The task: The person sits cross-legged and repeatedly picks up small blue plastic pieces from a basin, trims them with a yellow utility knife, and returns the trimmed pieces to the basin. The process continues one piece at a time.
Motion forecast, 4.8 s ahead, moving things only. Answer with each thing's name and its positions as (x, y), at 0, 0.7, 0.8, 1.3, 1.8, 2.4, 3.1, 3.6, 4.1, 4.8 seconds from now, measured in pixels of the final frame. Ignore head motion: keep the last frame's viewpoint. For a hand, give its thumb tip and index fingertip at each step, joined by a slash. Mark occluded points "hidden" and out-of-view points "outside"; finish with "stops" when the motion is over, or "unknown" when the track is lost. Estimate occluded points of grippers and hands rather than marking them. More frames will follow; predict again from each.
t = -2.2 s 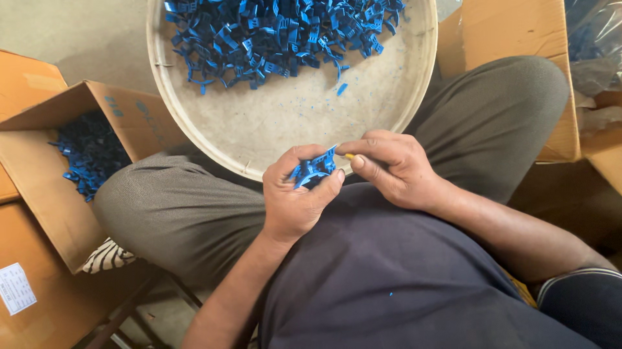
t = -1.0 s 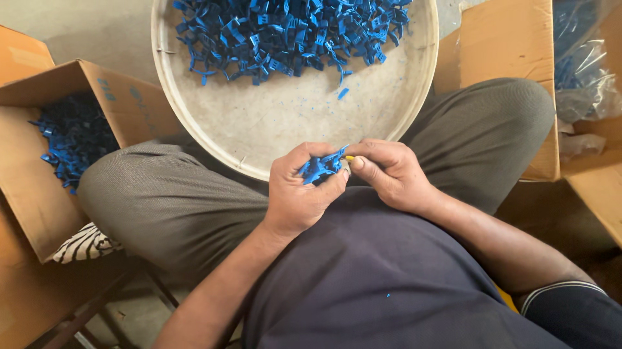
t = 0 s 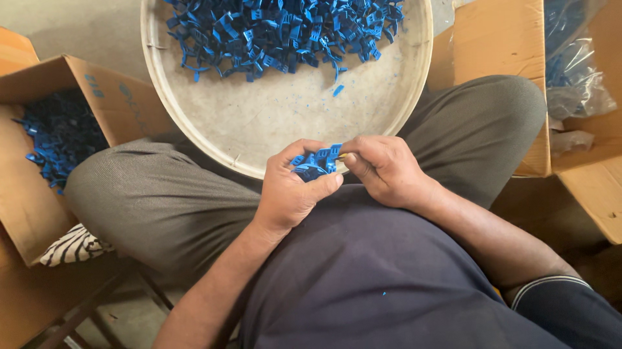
yellow utility knife: (342, 157) (345, 158) (344, 157) (348, 158) (346, 160) (345, 159) (385, 150) (376, 155) (324, 140) (389, 38)
bunch of blue plastic pieces: (316, 164) (316, 164) (318, 164) (321, 164) (322, 164) (319, 160) (181, 152) outside hidden hidden
left hand: (340, 178)/(333, 154) (339, 177)/(332, 155) (340, 177)/(332, 156) (340, 176)/(334, 157) (342, 176)/(336, 157) (340, 173)/(335, 152) (209, 160)/(188, 133) outside (129, 81)/(107, 67) (300, 117)/(308, 82)
right hand: (344, 160)/(341, 154) (349, 158)/(343, 157) (347, 159)/(344, 155) (352, 159)/(345, 156) (349, 165)/(344, 158) (347, 161)/(341, 152) (380, 128)/(367, 127) (370, 138)/(360, 136) (334, 145)/(324, 136) (385, 50)/(382, 9)

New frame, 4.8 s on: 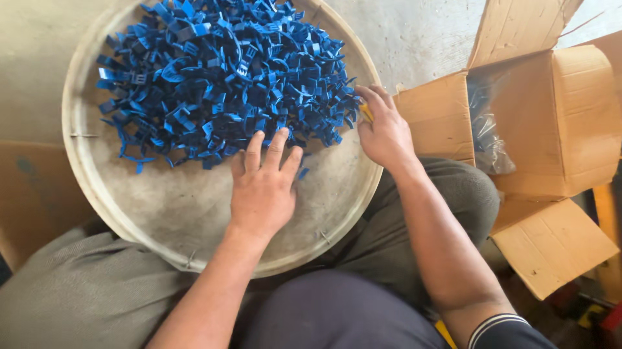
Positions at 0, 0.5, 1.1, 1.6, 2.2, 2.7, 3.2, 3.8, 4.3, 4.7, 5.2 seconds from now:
yellow utility knife: (366, 111) (317, 162) (324, 178) (327, 181) (327, 177) (327, 175) (325, 175) (309, 193) (307, 192) (315, 177) (305, 195)
blue plastic clip: hidden hidden hidden (282, 180) (295, 191) (300, 191) (302, 205) (296, 190) (293, 190) stops
left hand: (288, 182)/(296, 151) (274, 175)/(281, 156) (270, 214)/(270, 211) (287, 187)/(286, 190) (279, 196)/(292, 180) (289, 199)/(299, 187) (314, 226)/(314, 195) (308, 210)/(305, 177) (307, 213)/(302, 180) stops
right hand: (363, 121)/(360, 88) (317, 169)/(311, 156) (320, 187)/(328, 177) (313, 196)/(304, 186) (313, 190)/(310, 193) (315, 185)/(309, 187) (311, 188)/(312, 184) (314, 197)/(304, 188) (310, 199)/(303, 183) (318, 181)/(307, 172) (310, 200)/(305, 189)

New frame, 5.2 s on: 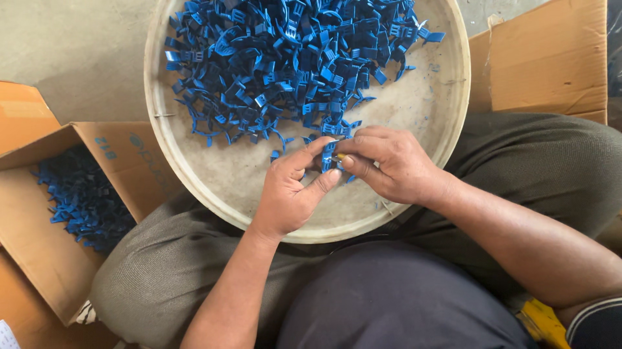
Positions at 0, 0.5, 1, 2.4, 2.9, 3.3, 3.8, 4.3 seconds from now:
yellow utility knife: (340, 157) (341, 152) (355, 177) (366, 216) (357, 207) (351, 213) stops
blue plastic clip: (328, 157) (329, 155) (285, 137) hidden (304, 220) (309, 217) (316, 223) (318, 224)
left hand: (338, 174)/(334, 141) (342, 173)/(337, 140) (296, 136)/(298, 129) (311, 206)/(327, 196) (327, 221)/(325, 192) (337, 220)/(334, 194) (341, 227)/(342, 203) (346, 225)/(341, 201)
right hand: (345, 163)/(340, 152) (342, 159)/(339, 148) (354, 182)/(352, 173) (339, 221)/(345, 220) (333, 226)/(337, 211) (356, 221)/(344, 205) (352, 222)/(347, 208) (352, 214)/(345, 201)

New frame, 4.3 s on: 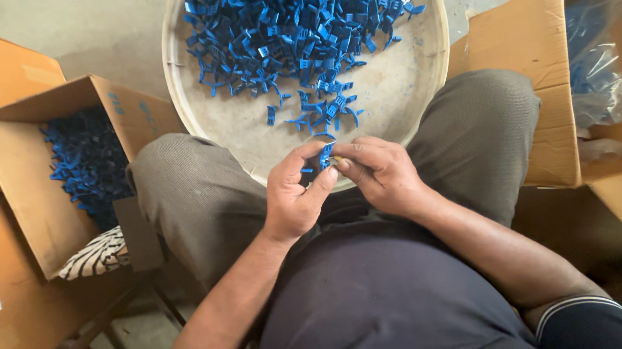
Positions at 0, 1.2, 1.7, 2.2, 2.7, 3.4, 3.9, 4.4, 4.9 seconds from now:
yellow utility knife: (336, 161) (336, 159) (334, 160) (333, 153) (336, 160) (337, 156) (337, 156) (335, 156) (333, 147)
blue plastic clip: (326, 157) (322, 156) (326, 156) (323, 152) (323, 155) (325, 156) (323, 154) (328, 156) (221, 159)
left hand: (333, 172)/(330, 148) (330, 171)/(326, 145) (330, 172)/(329, 147) (329, 168)/(326, 142) (330, 171)/(326, 144) (330, 172)/(328, 147) (331, 172)/(328, 147) (332, 173)/(331, 149) (243, 139)/(231, 146)
right hand: (340, 164)/(334, 151) (338, 163)/(334, 151) (337, 165)/(336, 152) (338, 160)/(327, 152) (338, 164)/(332, 153) (340, 161)/(334, 152) (342, 156)/(335, 153) (338, 156)/(338, 162) (323, 159)/(322, 144)

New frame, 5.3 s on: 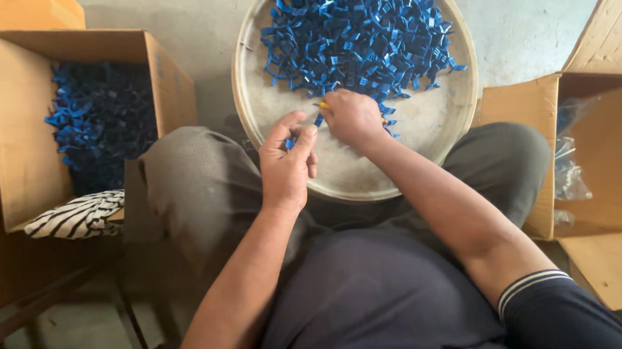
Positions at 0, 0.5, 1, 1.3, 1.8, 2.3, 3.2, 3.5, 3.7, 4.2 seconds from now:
yellow utility knife: (323, 105) (391, 148) (367, 156) (367, 159) (374, 144) (377, 152) (384, 168) (392, 153) (380, 145) (382, 156)
blue plastic clip: (290, 143) (332, 171) (328, 163) (330, 164) hidden hidden hidden hidden hidden hidden
blue plastic clip: (319, 119) (360, 159) (357, 149) (356, 153) (301, 137) (301, 150) (329, 162) stops
blue plastic clip: (335, 94) (335, 94) (335, 94) (335, 94) (335, 94) (341, 110) (352, 140) (351, 139) (353, 143) (359, 157)
left hand: (313, 128)/(306, 114) (357, 172)/(359, 154) (357, 168)/(353, 143) (352, 171)/(351, 146) (319, 135)/(304, 130) (283, 121)/(314, 121) (352, 162)/(345, 129) (349, 160)/(344, 134) (352, 161)/(348, 135) (350, 161)/(352, 148)
right hand: (320, 108)/(327, 106) (368, 155)/(367, 154) (372, 165)/(363, 150) (372, 165)/(364, 152) (363, 152)/(360, 136) (325, 126)/(327, 116) (365, 179)/(354, 138) (373, 156)/(364, 135) (378, 153)/(369, 136) (371, 166)/(368, 174)

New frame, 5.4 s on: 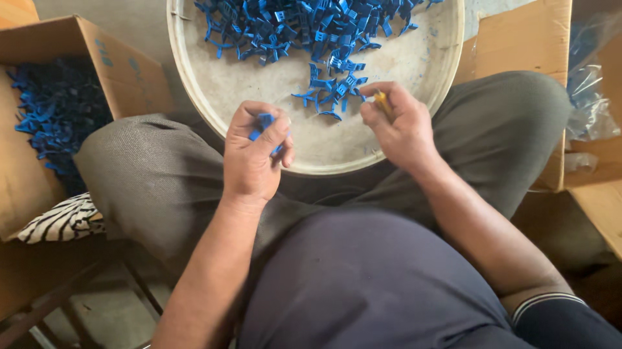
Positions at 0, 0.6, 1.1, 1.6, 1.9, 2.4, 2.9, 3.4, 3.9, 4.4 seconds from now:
yellow utility knife: (383, 103) (340, 121) (359, 138) (347, 129) (354, 118) (346, 108) (353, 128) (354, 146) (337, 138) (331, 142)
blue plastic clip: (265, 124) (281, 143) (291, 158) (280, 145) (294, 152) (289, 150) (300, 156) (290, 146) (288, 146) (288, 151)
blue plastic clip: (330, 114) (330, 124) (329, 131) (308, 126) (319, 135) (319, 127) (323, 142) (321, 130) (316, 127) (319, 136)
left hand: (284, 125)/(272, 120) (271, 127)/(284, 126) (292, 123)/(297, 143) (312, 136)/(314, 125) (322, 151)/(316, 130) (319, 149)/(317, 122) (321, 160)/(325, 137) (316, 140)/(318, 122) (318, 145)/(317, 123) (316, 154)/(317, 129)
right hand: (365, 106)/(363, 93) (332, 127)/(336, 119) (338, 127)/(334, 124) (324, 136)/(325, 130) (333, 127)/(329, 129) (348, 116)/(336, 104) (333, 136)/(336, 130) (334, 141)/(331, 146) (337, 148)/(326, 143) (333, 150)/(327, 137)

